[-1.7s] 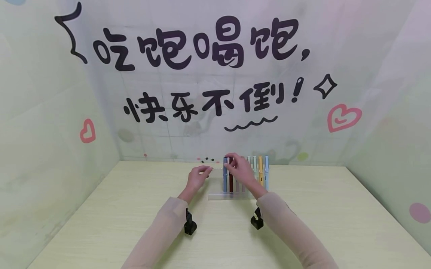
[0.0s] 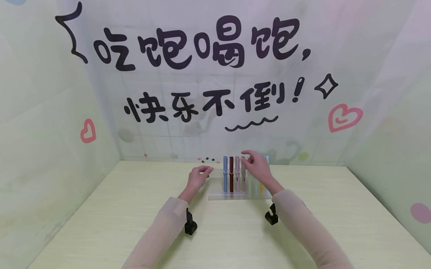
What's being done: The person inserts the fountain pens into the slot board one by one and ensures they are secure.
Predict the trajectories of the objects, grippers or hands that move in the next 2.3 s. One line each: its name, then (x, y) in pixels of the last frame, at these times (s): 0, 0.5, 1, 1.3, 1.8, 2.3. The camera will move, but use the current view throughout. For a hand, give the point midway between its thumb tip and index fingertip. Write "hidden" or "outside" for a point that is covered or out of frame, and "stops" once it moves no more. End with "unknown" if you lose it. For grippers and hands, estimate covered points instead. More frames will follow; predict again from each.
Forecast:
right hand: (235, 156) (250, 154) (260, 152) stops

